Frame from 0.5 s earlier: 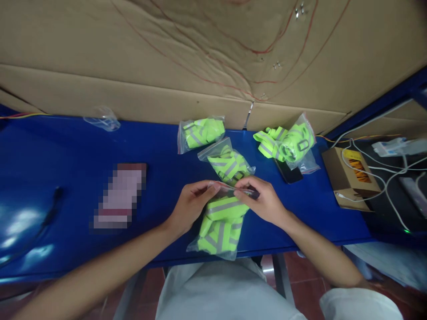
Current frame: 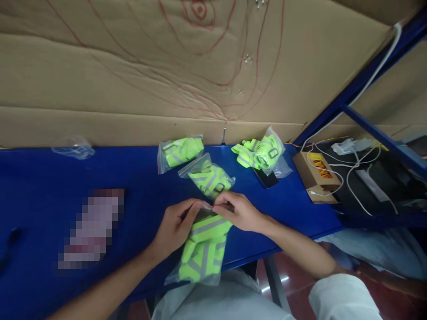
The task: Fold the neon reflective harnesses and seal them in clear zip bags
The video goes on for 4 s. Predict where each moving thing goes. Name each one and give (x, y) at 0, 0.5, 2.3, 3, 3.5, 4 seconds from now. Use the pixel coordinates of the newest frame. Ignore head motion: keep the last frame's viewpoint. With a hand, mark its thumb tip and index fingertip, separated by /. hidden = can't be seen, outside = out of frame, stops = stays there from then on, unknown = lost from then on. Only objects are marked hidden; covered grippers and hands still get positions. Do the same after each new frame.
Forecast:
clear zip bag with folded neon harness: (205, 246) (205, 242) (128, 152) stops
neon reflective harness with black buckle: (248, 154) (248, 154) hidden (343, 166) (254, 246) (237, 254)
left hand: (205, 203)/(210, 208) (206, 202)/(205, 206) (178, 183)/(181, 177) (221, 154)/(232, 139) (193, 291)/(219, 279) (213, 239)/(217, 225)

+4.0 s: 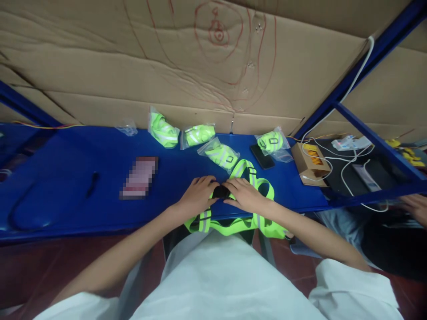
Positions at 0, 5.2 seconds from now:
neon reflective harness with black buckle: (234, 206) (213, 200)
left hand: (217, 197)/(220, 188) (130, 154)/(123, 134)
right hand: (224, 202)/(223, 185) (295, 152)/(297, 136)

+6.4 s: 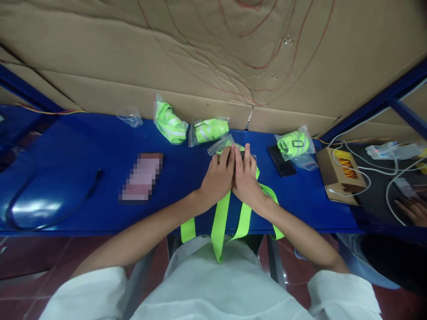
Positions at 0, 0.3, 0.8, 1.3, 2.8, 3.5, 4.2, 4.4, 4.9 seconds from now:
neon reflective harness with black buckle: (230, 204) (234, 194) (232, 194) (235, 194) (233, 192) (235, 191) (236, 202) (240, 200) (235, 197)
left hand: (231, 168)/(234, 149) (231, 172)/(236, 148) (237, 175)/(229, 145) (241, 169)/(241, 167) (234, 162)/(238, 172) (246, 188)/(244, 186) (250, 206)/(246, 197) (250, 207)/(249, 196) (239, 178)/(235, 171)
right hand: (236, 173)/(236, 147) (239, 173)/(246, 142) (240, 171)/(241, 155) (245, 157)/(241, 165) (250, 157)/(240, 162) (252, 157)/(240, 167) (258, 152)/(251, 160) (265, 148)/(254, 153) (251, 166)/(243, 159)

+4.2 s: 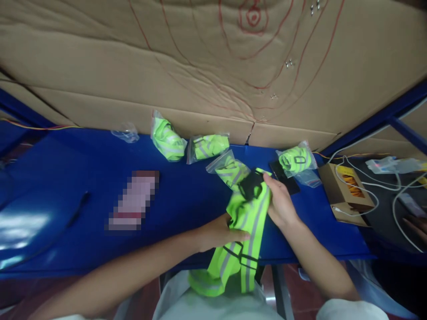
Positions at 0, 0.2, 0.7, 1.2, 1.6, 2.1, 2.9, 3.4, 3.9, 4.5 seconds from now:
neon reflective harness with black buckle: (240, 231) (244, 228) (240, 228) (234, 230) (226, 230) (236, 231) (234, 233) (233, 230) (230, 235) (235, 232)
left hand: (255, 236)/(250, 221) (256, 238)/(253, 220) (243, 204)/(238, 193) (248, 207)/(246, 193) (246, 208)/(244, 196) (246, 216)/(249, 207) (243, 209)/(244, 198) (244, 205)/(243, 192) (251, 221)/(250, 224) (249, 224)/(257, 220)
right hand: (263, 175)/(256, 183) (270, 170)/(258, 174) (258, 193)/(247, 183) (247, 191)/(243, 196) (252, 185)/(246, 192) (252, 182)/(247, 183) (243, 195)/(238, 181) (242, 196)/(235, 201) (246, 205)/(237, 210) (249, 185)/(252, 197)

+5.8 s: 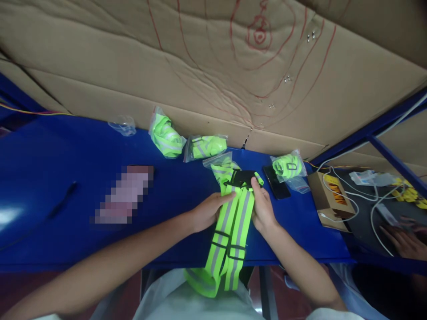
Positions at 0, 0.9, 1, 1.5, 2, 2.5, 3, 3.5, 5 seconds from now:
neon reflective harness with black buckle: (230, 227) (216, 227) (218, 227) (220, 225) (222, 228) (221, 223) (227, 212) (231, 210) (225, 218)
left hand: (241, 195)/(244, 204) (233, 204)/(237, 200) (232, 197)/(238, 195) (234, 201)/(236, 182) (225, 183)/(241, 194) (236, 202)/(242, 195) (235, 196)/(241, 188) (245, 219)/(250, 219) (239, 204)/(242, 199)
right hand: (251, 177)/(249, 191) (243, 200)/(229, 193) (244, 200)/(228, 193) (234, 204)/(231, 192) (248, 196)/(225, 186) (245, 216)/(234, 182) (235, 193)/(244, 176) (249, 184)/(248, 177) (235, 202)/(237, 187)

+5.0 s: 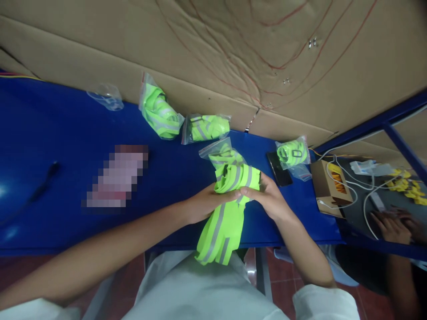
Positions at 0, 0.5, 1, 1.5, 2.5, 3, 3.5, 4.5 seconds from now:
neon reflective harness with black buckle: (228, 206) (235, 210) (230, 207) (239, 190) (235, 196) (236, 200) (241, 193) (232, 199)
left hand: (244, 192)/(246, 187) (227, 179)/(245, 185) (232, 198)/(238, 179) (243, 200)/(248, 192) (231, 195)/(246, 181) (245, 212)/(246, 205) (246, 218)/(248, 223) (244, 212)/(244, 201)
right hand: (240, 190)/(241, 174) (249, 197)/(245, 182) (239, 191)/(241, 164) (245, 182)/(260, 163) (240, 199)/(240, 197) (244, 189)/(247, 175) (253, 176)/(252, 171) (236, 196)/(234, 168)

